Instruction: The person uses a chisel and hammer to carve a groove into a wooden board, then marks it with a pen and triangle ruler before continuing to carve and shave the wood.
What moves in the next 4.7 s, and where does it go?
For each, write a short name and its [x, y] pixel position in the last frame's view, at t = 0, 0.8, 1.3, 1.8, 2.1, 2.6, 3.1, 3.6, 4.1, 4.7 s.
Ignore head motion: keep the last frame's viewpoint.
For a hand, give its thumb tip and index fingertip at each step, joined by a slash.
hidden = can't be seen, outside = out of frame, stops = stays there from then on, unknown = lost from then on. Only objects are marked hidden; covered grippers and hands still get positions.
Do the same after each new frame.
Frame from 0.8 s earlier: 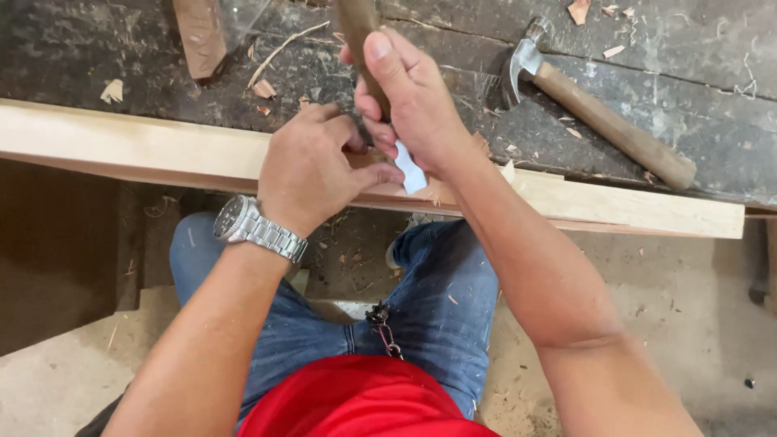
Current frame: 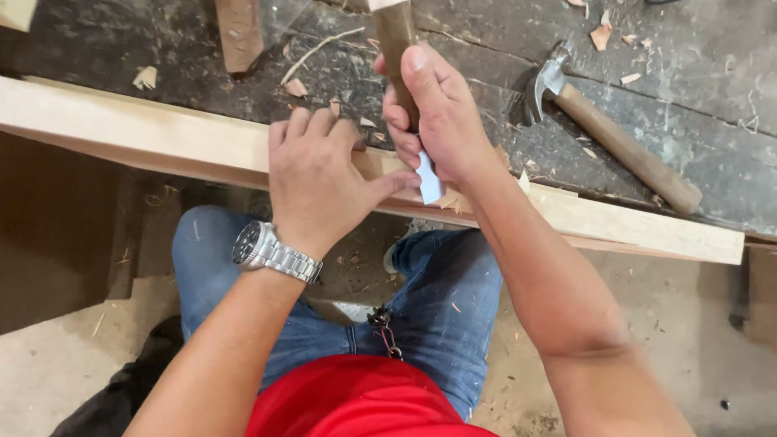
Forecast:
wooden-handled chisel with white cap: [407, 97] [511, 39] [331, 225] [343, 208] [356, 167] [340, 186] [334, 180] [358, 144] [590, 97] [424, 94]
left hand: [416, 186]/[359, 150] [437, 249]/[417, 167] [313, 146]/[290, 127] [302, 142]/[287, 132] [298, 148]/[287, 134] [296, 144]/[288, 134] [294, 144]/[289, 137] [302, 148]/[285, 133] [428, 236]/[429, 178] [415, 175]/[358, 156]
right hand: [416, 51]/[383, 71] [517, 13]/[450, 17] [303, 240]/[319, 223] [320, 214]/[332, 195] [328, 178]/[343, 156] [316, 192]/[330, 175] [306, 185]/[321, 166] [323, 143]/[347, 126] [695, 43]/[633, 53] [435, 28]/[399, 25]

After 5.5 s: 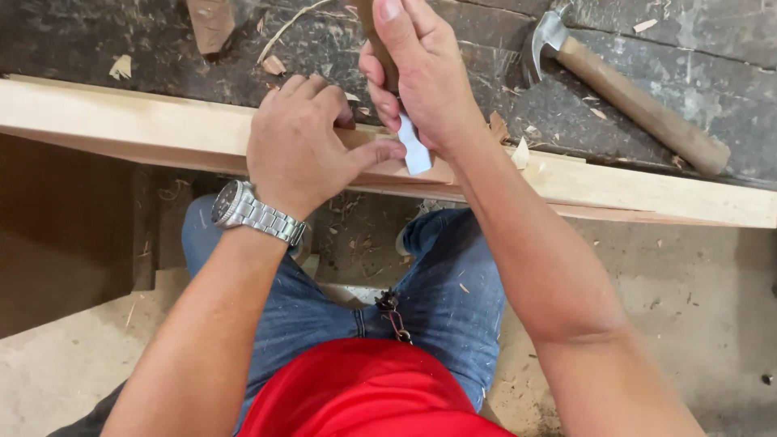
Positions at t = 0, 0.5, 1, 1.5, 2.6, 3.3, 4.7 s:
wooden-handled chisel with white cap: [390, 67] [387, 72] [369, 86] [376, 65] [377, 70] [453, 22] [592, 163]
left hand: [401, 157]/[340, 132] [401, 159]/[341, 132] [400, 161]/[339, 114] [405, 158]/[339, 121] [400, 166]/[332, 118] [403, 239]/[389, 217] [448, 198]/[453, 130]
right hand: [385, 2]/[359, 12] [379, 9]/[344, 12] [357, 40]/[328, 49] [368, 11]/[335, 18] [368, 16]/[338, 23] outside [661, 134]/[569, 133]

